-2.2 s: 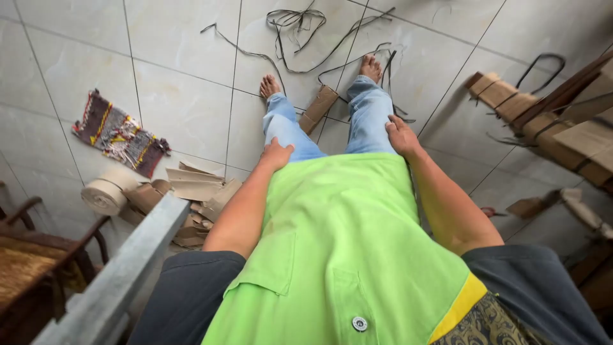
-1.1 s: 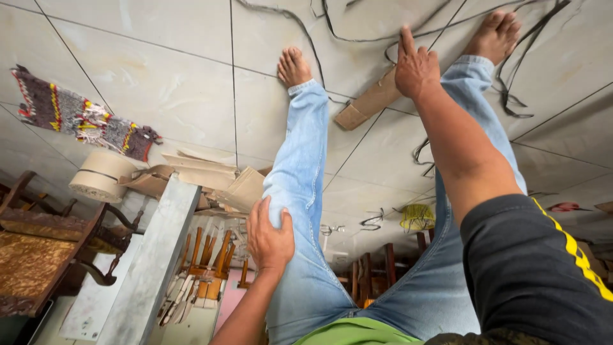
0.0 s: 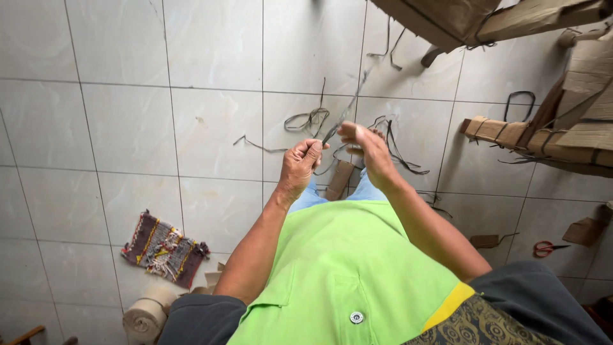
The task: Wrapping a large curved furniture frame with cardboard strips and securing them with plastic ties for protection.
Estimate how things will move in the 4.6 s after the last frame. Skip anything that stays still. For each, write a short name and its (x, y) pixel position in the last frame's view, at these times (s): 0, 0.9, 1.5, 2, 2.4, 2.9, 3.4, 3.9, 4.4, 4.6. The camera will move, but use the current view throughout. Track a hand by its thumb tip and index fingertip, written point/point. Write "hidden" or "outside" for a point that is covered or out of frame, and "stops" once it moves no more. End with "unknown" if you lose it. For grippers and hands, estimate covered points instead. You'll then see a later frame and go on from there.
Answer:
long black plastic tie: (335, 129) (309, 104) (297, 163) (277, 200) (292, 214) (313, 213) (312, 204) (353, 214) (370, 247) (370, 247)
left hand: (320, 142)/(328, 144) (216, 79)/(231, 85) (128, 93)/(147, 97) (159, 126)/(169, 129) (228, 155)/(232, 158) (297, 163)/(296, 162) (302, 139)/(308, 143) (319, 208)/(312, 205) (337, 248)/(327, 223) (350, 243)/(343, 218)
right hand: (358, 129)/(343, 122) (385, 142)/(381, 154) (430, 225)/(423, 235) (387, 267)/(378, 273) (395, 294)/(386, 304) (397, 316)/(387, 317) (367, 325)/(356, 325) (401, 317)/(392, 314) (391, 291)/(386, 292) (392, 261)/(392, 260)

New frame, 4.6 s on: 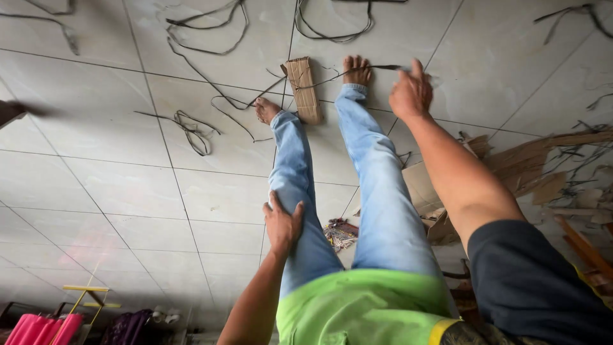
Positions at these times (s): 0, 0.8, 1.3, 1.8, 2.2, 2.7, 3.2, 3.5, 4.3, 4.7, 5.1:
short black plastic tie: (311, 34) (316, 15) (288, 217) (213, 277) (183, 291) (331, 263) (363, 209) (316, 211) outside outside (11, 344)
looped black plastic tie: (350, 19) (292, 12) (317, 169) outside outside outside stops
left hand: (301, 203)/(271, 191) (276, 184)/(264, 178) (184, 209)/(231, 217) outside (165, 318)/(165, 261) outside/(252, 334) outside outside outside outside outside
right hand: (397, 85)/(399, 79) (324, 84)/(316, 62) (336, 240)/(321, 213) (365, 342)/(366, 336) outside (398, 289)/(401, 287) (487, 148)/(482, 161) (465, 134)/(462, 145) outside outside outside

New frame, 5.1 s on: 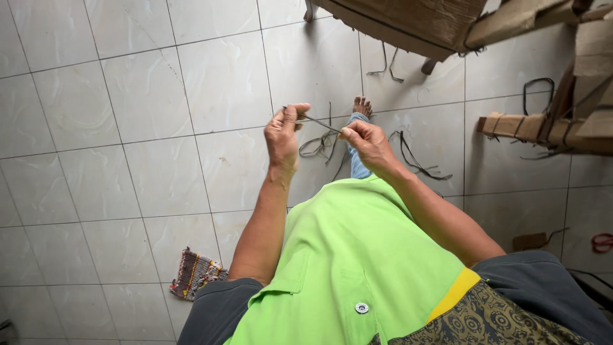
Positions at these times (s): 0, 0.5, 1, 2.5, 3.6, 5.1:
short black plastic tie: (321, 123) outside outside outside outside outside
left hand: (290, 107)/(305, 106) outside outside outside outside outside
right hand: (342, 127)/(340, 135) outside/(366, 3) outside outside outside outside

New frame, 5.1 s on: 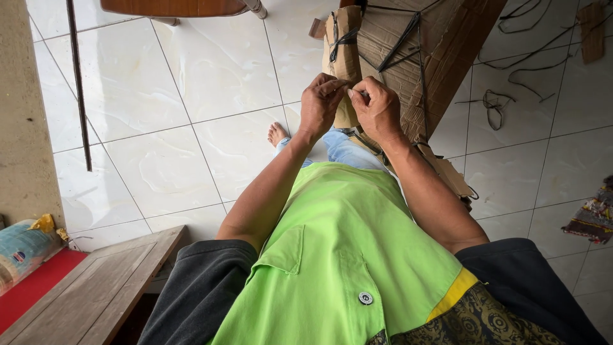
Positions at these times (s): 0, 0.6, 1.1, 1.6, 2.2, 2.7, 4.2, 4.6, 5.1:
short black plastic tie: (347, 87) (350, 85) (313, 129) (339, 177) (454, 260) (580, 282) outside (531, 172) (557, 165)
left hand: (345, 86)/(348, 83) (349, 85)/(352, 79) (297, 128)/(296, 133) (299, 144)/(296, 159) (455, 275)/(451, 226) (573, 289)/(554, 288) outside (543, 139)/(537, 144) (570, 132)/(559, 137)
right hand: (352, 90)/(355, 94) (357, 84)/(358, 89) (394, 105)/(399, 84) (372, 198)/(367, 202) (464, 268)/(452, 271) (604, 287)/(589, 282) outside outside outside

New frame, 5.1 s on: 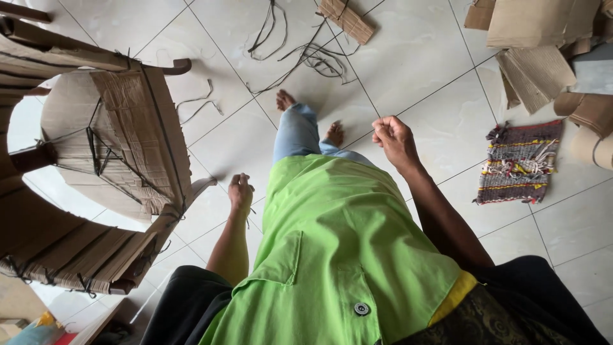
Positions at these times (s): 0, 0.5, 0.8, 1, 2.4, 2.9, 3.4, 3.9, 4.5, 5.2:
long black plastic tie: (314, 40) (314, 40) (314, 40) (314, 40) hidden (314, 4) outside stops
short black plastic tie: (247, 206) (230, 151) (233, 171) (252, 153) (293, 109) (293, 111) (295, 117) (305, 59) (304, 8) hidden
left hand: (243, 173)/(249, 176) (236, 153)/(227, 152) (229, 149)/(241, 156) (243, 129)/(254, 136) (292, 104)/(299, 110) (291, 103)/(299, 110) (295, 112)/(301, 117) (302, 56)/(309, 57) outside (287, 67)/(283, 79)
right hand: (375, 126)/(373, 125) (384, 123)/(387, 120) (392, 80)/(395, 82) (397, 43)/(399, 46) unknown

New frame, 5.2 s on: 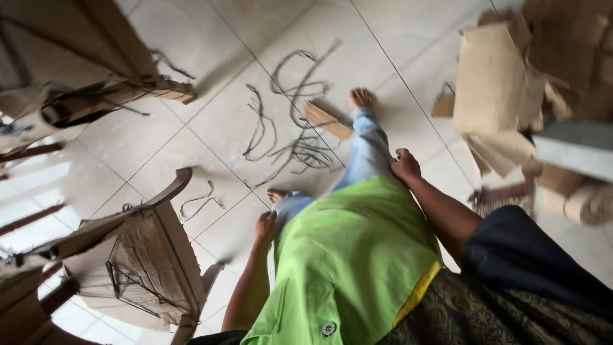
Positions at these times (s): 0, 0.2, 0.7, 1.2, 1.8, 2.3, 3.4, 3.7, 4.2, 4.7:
left hand: (275, 207)/(273, 209) (282, 186)/(279, 185) (269, 189)/(269, 192) (275, 202)/(272, 205) (324, 181)/(322, 183) (349, 184)/(349, 186) (347, 171)/(345, 173) (346, 171)/(345, 173) (371, 180)/(353, 188) (345, 172)/(332, 180)
right hand: (389, 158)/(396, 151) (391, 184)/(392, 179) (384, 173)/(382, 166) (401, 154)/(402, 151) (430, 63)/(424, 60) (421, 33)/(414, 34) (424, 54)/(418, 49) (426, 58)/(421, 58) (424, 110)/(419, 104) (372, 120)/(366, 116)

